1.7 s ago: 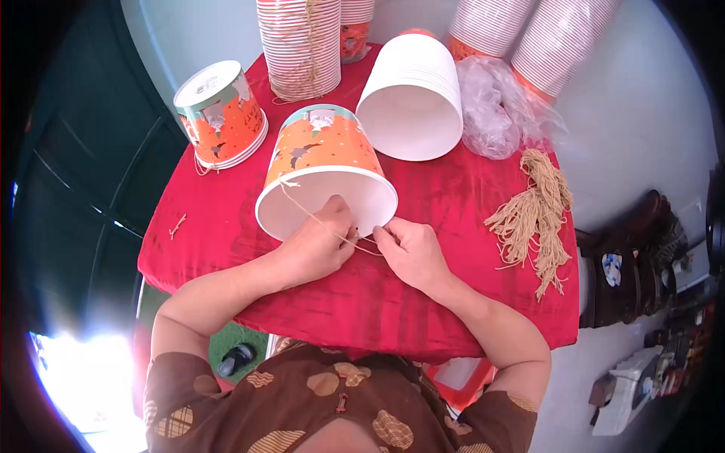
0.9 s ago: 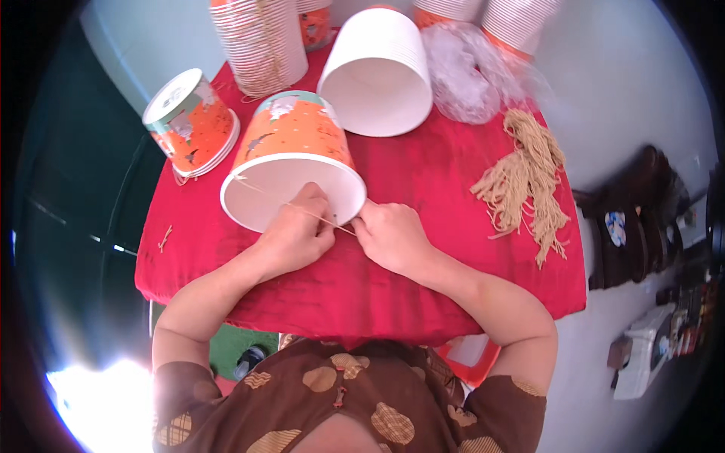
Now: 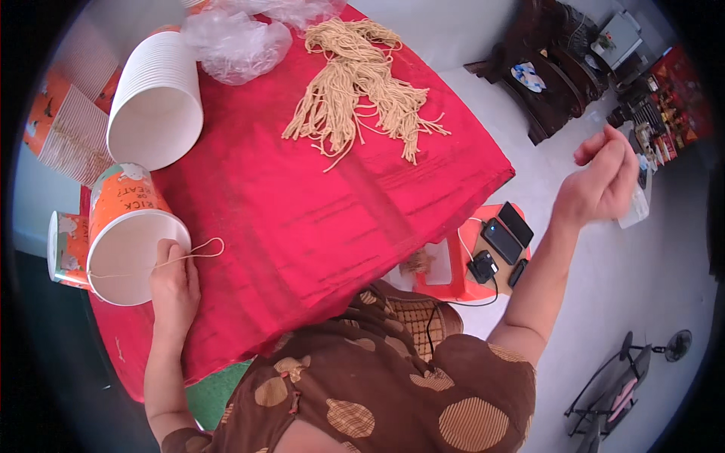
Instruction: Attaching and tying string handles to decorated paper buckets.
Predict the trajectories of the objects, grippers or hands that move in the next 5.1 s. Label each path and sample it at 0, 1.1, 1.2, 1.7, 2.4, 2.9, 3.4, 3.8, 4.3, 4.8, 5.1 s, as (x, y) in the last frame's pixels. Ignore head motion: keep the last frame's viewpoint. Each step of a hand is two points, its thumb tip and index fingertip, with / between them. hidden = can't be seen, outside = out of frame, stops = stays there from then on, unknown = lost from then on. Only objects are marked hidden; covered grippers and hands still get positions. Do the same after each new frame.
orange Halloween paper bucket: (134, 232) (128, 237) (127, 238) (125, 240) (123, 242) (122, 244) (124, 242) (126, 238) (132, 243) (132, 242) (143, 234)
tan string handle: (176, 259) (168, 265) (166, 266) (159, 267) (160, 268) (160, 269) (162, 267) (167, 259) (173, 253) (160, 247) (168, 247)
left hand: (187, 259)/(186, 259) (175, 263)/(173, 266) (174, 264)/(171, 267) (170, 260)/(168, 265) (168, 262)/(166, 267) (167, 262)/(165, 268) (169, 260)/(166, 266) (171, 258)/(168, 263) (176, 254)/(175, 258) (184, 251)/(180, 251) (195, 254)/(193, 250)
right hand: (615, 141)/(602, 127) (507, 234)/(514, 207) (508, 235)/(513, 207) (507, 233)/(513, 205) (506, 237)/(520, 206) (508, 238)/(517, 205) (509, 238)/(520, 207) (558, 211)/(561, 214) (601, 149)/(580, 124) (210, 275)/(211, 266) (195, 221)/(195, 219)

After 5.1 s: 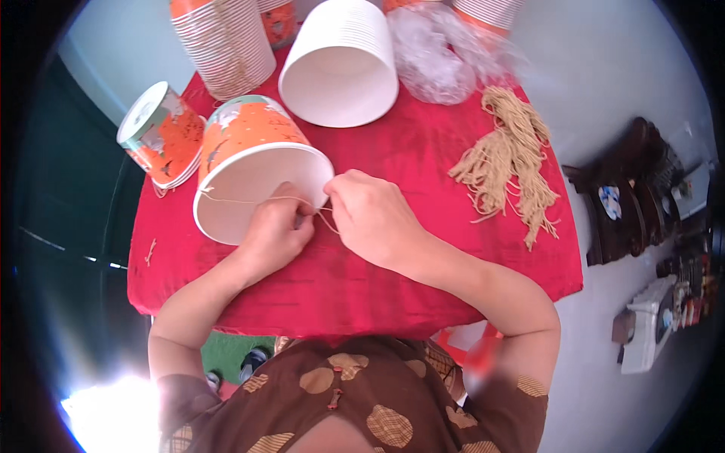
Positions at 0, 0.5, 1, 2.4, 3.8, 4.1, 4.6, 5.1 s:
orange Halloween paper bucket: (259, 170) (260, 168) (258, 171) (259, 166) (289, 134) (279, 131) (288, 138) (281, 136)
tan string handle: (285, 198) (280, 202) (278, 213) (272, 210) (310, 221) (308, 212) (322, 222) (295, 196)
left hand: (304, 219)/(305, 215) (305, 218)/(304, 214) (302, 229)/(299, 225) (296, 229)/(295, 229) (200, 149)/(265, 137) (197, 158)/(260, 135) (203, 171)/(265, 144) (196, 157)/(263, 136)
right hand: (339, 195)/(336, 192) (328, 207)/(330, 204) (326, 217)/(327, 220) (324, 220)/(321, 221) (344, 180)/(336, 191) (338, 178)/(338, 193) (345, 177)/(347, 189) (341, 184)/(341, 188)

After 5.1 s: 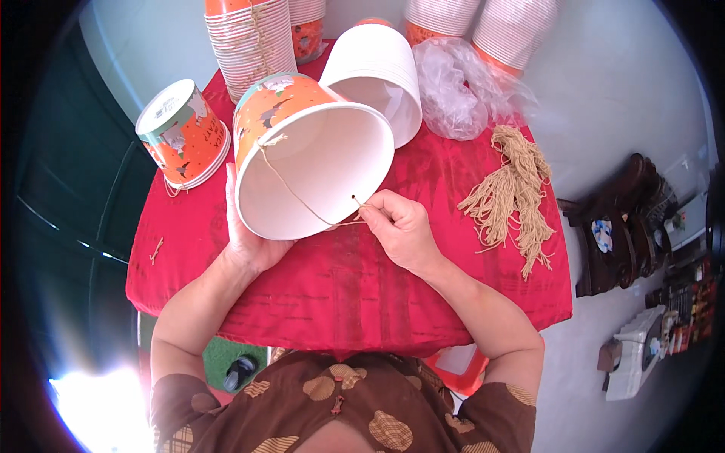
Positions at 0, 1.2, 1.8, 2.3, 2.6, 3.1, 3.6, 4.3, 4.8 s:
orange Halloween paper bucket: (312, 156) (301, 157) (314, 160) (321, 162) (295, 147) (323, 145) (321, 168) (338, 181) (350, 181)
tan string handle: (317, 216) (300, 228) (348, 239) (364, 244) (371, 212) (369, 225) (387, 201) (412, 221) (406, 219)
left hand: (225, 164)/(291, 153) (231, 163)/(295, 154) (253, 196)/(283, 164) (266, 211)/(279, 161) (280, 230)/(250, 162) (266, 211)/(275, 165) (225, 172)/(268, 148) (256, 153)/(301, 150) (286, 175)/(285, 205)
right hand: (363, 210)/(362, 213) (363, 210)/(359, 218) (371, 234)/(358, 210) (384, 235)/(377, 239) (373, 214)/(384, 232) (372, 228)/(386, 236) (352, 260)/(356, 260) (337, 265)/(341, 260) (339, 261)/(344, 260)

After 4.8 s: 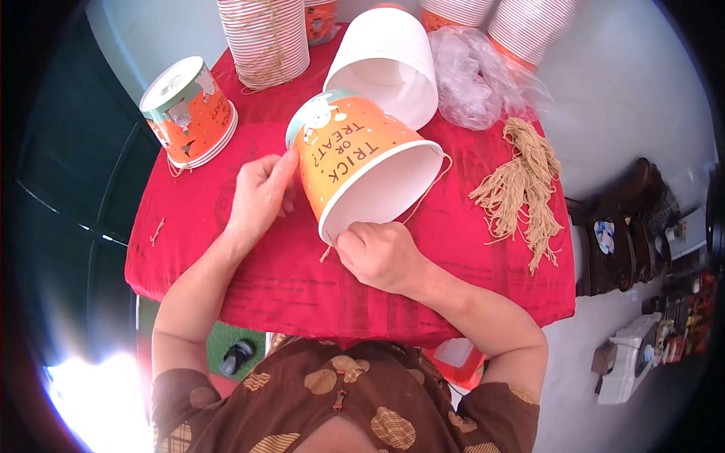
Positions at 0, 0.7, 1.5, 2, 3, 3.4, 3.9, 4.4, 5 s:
orange Halloween paper bucket: (361, 164) (379, 156) (387, 155) (393, 154) (398, 162) (398, 154) (383, 157) (401, 154) (388, 112)
tan string handle: (417, 205) (426, 203) (428, 210) (438, 206) (430, 212) (349, 217) (362, 257) (381, 237) (382, 214)
left hand: (294, 155)/(292, 187) (337, 231)/(339, 220) (325, 225)/(335, 224) (328, 232)/(340, 230) (334, 246)/(361, 243) (321, 221)/(332, 230) (305, 200)/(306, 213) (285, 175)/(292, 195) (326, 217)/(335, 231)
right hand: (346, 246)/(351, 245) (352, 229)/(363, 228) (352, 238)/(355, 234) (359, 217)/(351, 233) (362, 202)/(359, 225) (364, 214)/(361, 227) (404, 211)/(421, 183) (464, 151)/(470, 139) (441, 153)/(417, 147)

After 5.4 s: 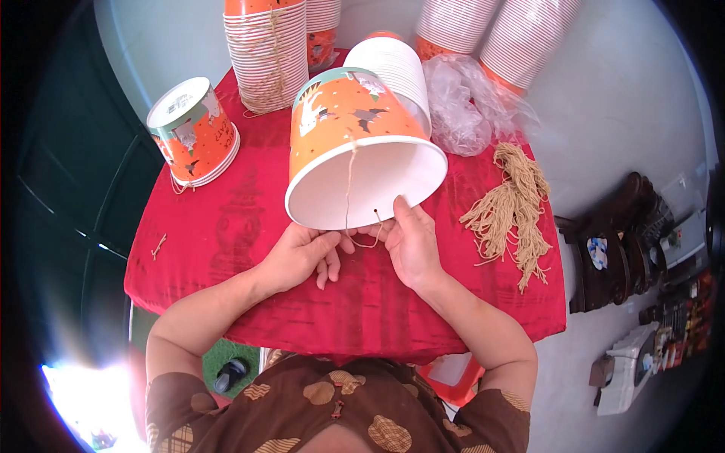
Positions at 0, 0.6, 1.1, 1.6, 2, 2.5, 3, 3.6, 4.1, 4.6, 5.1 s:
orange Halloween paper bucket: (360, 151) (337, 165) (323, 177) (316, 182) (313, 184) (323, 181) (331, 181) (333, 181) (329, 180) (323, 181) (321, 182)
tan string handle: (348, 224) (343, 238) (318, 259) (332, 240) (332, 234) (331, 240) (334, 237) (336, 237) (334, 232) (339, 221) (335, 223)
left hand: (337, 233)/(349, 238) (352, 262)/(363, 270) (339, 270)/(367, 256) (330, 254)/(353, 242) (333, 248)/(354, 236) (339, 254)/(358, 238) (347, 260)/(359, 240) (345, 258)/(359, 239) (343, 252)/(358, 237) (351, 245)/(351, 241) (343, 239)/(350, 234)
right hand: (402, 195)/(377, 190) (391, 201)/(368, 206) (379, 204)/(358, 217) (372, 215)/(359, 235) (370, 249)/(364, 256) (372, 251)/(371, 261) (372, 245)/(370, 255) (378, 256)/(375, 268) (377, 256)/(381, 259) (380, 259)/(382, 262) (378, 248)/(372, 260)

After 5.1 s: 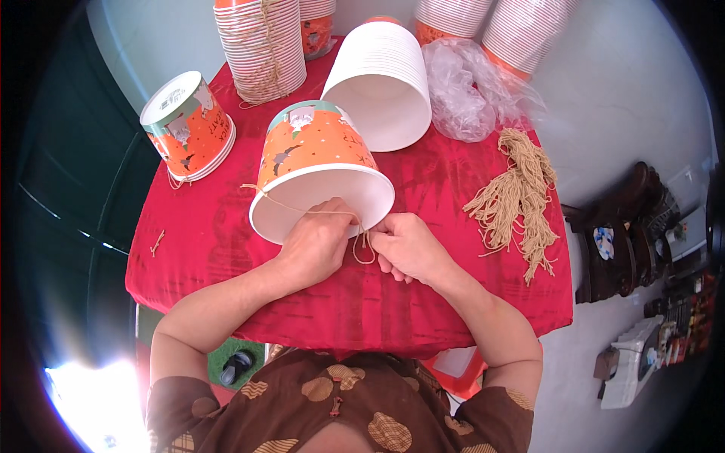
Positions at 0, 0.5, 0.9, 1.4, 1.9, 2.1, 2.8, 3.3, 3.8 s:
tan string handle: (334, 213) (331, 223) (322, 246) (320, 243) (327, 237) (325, 237) (329, 228) stops
left hand: (342, 229)/(350, 224) (360, 234)/(355, 231) (354, 252)/(352, 228) (354, 245)/(353, 226) (359, 243)/(355, 233) (356, 239)/(352, 233) (355, 222)/(351, 222) (355, 227)/(350, 227) (358, 228)/(352, 227)
right hand: (378, 238)/(373, 251) (377, 237)/(372, 249) (370, 234)/(372, 250) (373, 233)/(368, 244) (375, 231)/(366, 243) (377, 233)/(368, 245) (377, 241)/(371, 256) (377, 246)/(388, 258) (378, 241)/(391, 258)

